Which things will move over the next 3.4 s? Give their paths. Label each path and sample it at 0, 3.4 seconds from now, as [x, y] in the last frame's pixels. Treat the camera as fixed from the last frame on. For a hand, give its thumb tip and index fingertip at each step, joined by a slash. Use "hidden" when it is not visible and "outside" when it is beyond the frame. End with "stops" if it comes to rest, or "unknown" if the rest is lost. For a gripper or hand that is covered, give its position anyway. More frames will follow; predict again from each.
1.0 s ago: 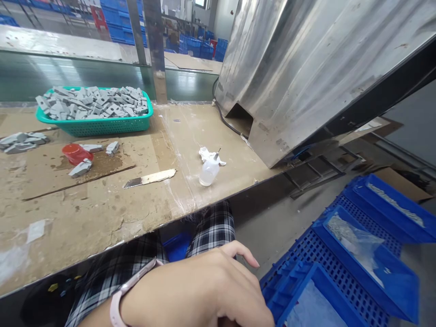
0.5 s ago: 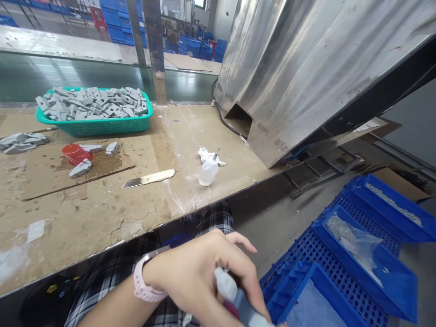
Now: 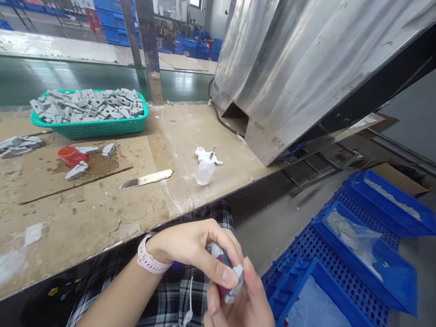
small blue, red and grey plastic part: [225, 272] [291, 260]
left hand: [237, 300]/[245, 285] [272, 253]/[272, 242]
right hand: [242, 259]/[216, 265] [324, 260]/[289, 255]

